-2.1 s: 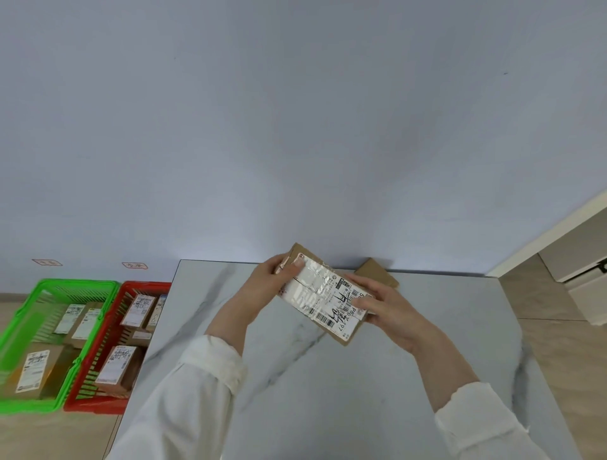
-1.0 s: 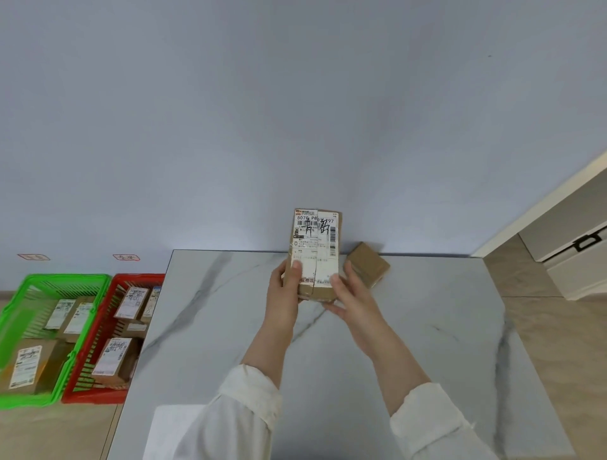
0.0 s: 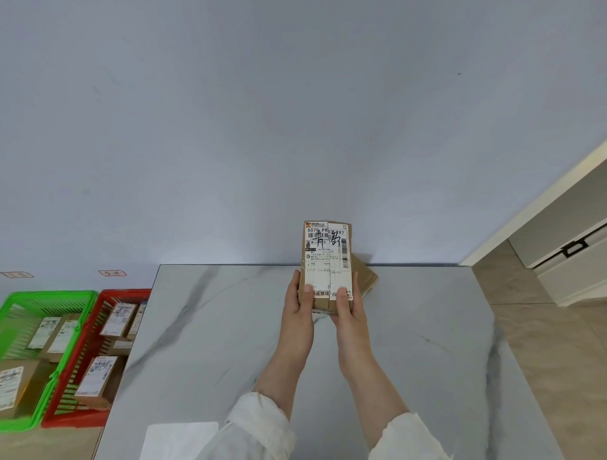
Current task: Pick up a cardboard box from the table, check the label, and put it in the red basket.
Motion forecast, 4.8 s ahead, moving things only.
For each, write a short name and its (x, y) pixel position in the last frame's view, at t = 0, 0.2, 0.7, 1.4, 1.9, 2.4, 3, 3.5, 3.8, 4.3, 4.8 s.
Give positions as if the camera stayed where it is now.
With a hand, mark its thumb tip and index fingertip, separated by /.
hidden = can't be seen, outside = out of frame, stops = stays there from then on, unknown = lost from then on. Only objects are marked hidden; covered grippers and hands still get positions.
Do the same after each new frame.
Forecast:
narrow cardboard box with white label: (327, 266) (329, 264) (325, 270) (86, 392) outside outside (69, 346) (129, 372) (136, 376) (107, 351) (38, 344)
left hand: (309, 284)/(301, 266) (311, 282)/(305, 265) (308, 288)/(301, 271) (72, 425)/(68, 405) outside outside (42, 364)/(53, 346) (111, 386)/(116, 372) (119, 391)/(123, 378) (88, 366)/(94, 352) (17, 359)/(24, 346)
right hand: (336, 287)/(345, 268) (338, 285)/(346, 267) (334, 290)/(341, 271) (109, 403)/(120, 373) outside outside (63, 368)/(84, 358) (128, 388)/(136, 377) (136, 393)/(143, 383) (105, 369)/(112, 356) (34, 360)/(45, 350)

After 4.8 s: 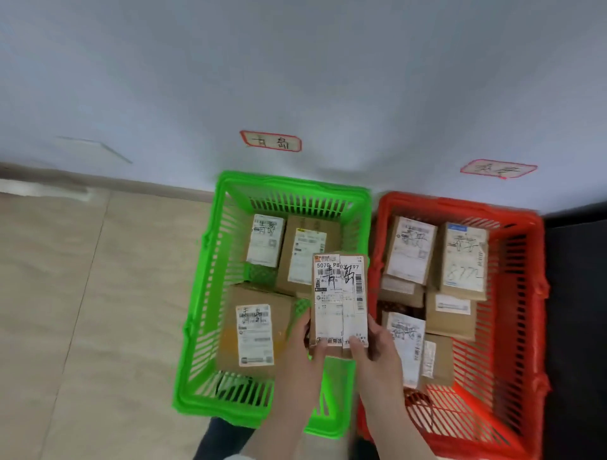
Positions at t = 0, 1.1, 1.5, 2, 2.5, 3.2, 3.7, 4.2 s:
narrow cardboard box with white label: (340, 304) (260, 229) (264, 227) (264, 234) stops
left hand: (323, 336)/(317, 304) (254, 236)/(254, 215) (261, 229)/(257, 211) (257, 227)/(251, 201) outside unknown
right hand: (349, 340)/(357, 318) (271, 241)/(281, 220) (265, 234)/(271, 214) (256, 231)/(270, 208) outside unknown

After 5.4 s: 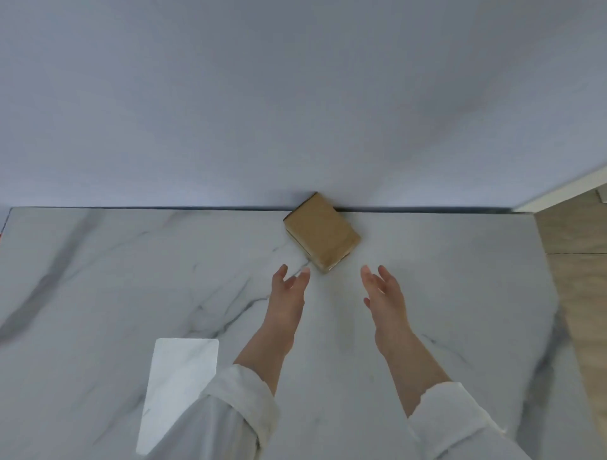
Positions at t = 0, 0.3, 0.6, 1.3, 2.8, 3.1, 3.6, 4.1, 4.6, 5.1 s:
wider cardboard box with handwritten number on label: (322, 231) (322, 230) (329, 240) outside hidden hidden hidden hidden hidden hidden
left hand: (307, 267)/(286, 262) (316, 246)/(299, 247) (324, 253)/(308, 251) outside/(309, 409) unknown
right hand: (363, 265)/(377, 262) (342, 235)/(349, 233) (347, 260)/(351, 258) outside/(392, 402) unknown

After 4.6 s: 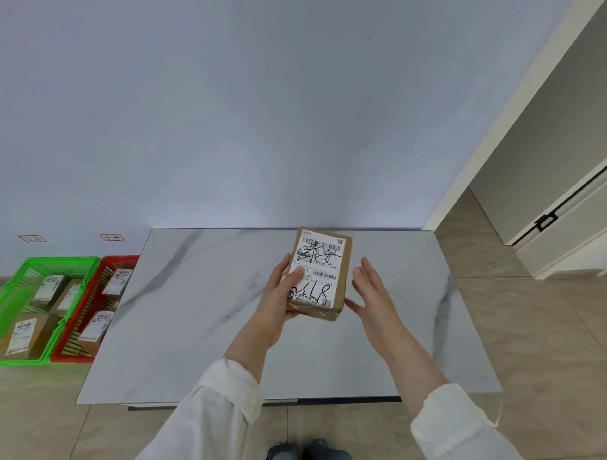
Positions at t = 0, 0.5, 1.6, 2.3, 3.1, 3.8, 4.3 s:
wider cardboard box with handwritten number on label: (319, 273) (328, 278) (268, 304) outside outside (115, 317) (129, 328)
left hand: (304, 270)/(297, 255) (311, 277)/(301, 267) (243, 308)/(242, 299) outside outside (98, 322)/(103, 319) (110, 338)/(113, 332)
right hand: (349, 268)/(359, 254) (338, 287)/(350, 265) (286, 302)/(291, 283) outside outside (117, 324)/(128, 320) (129, 337)/(140, 331)

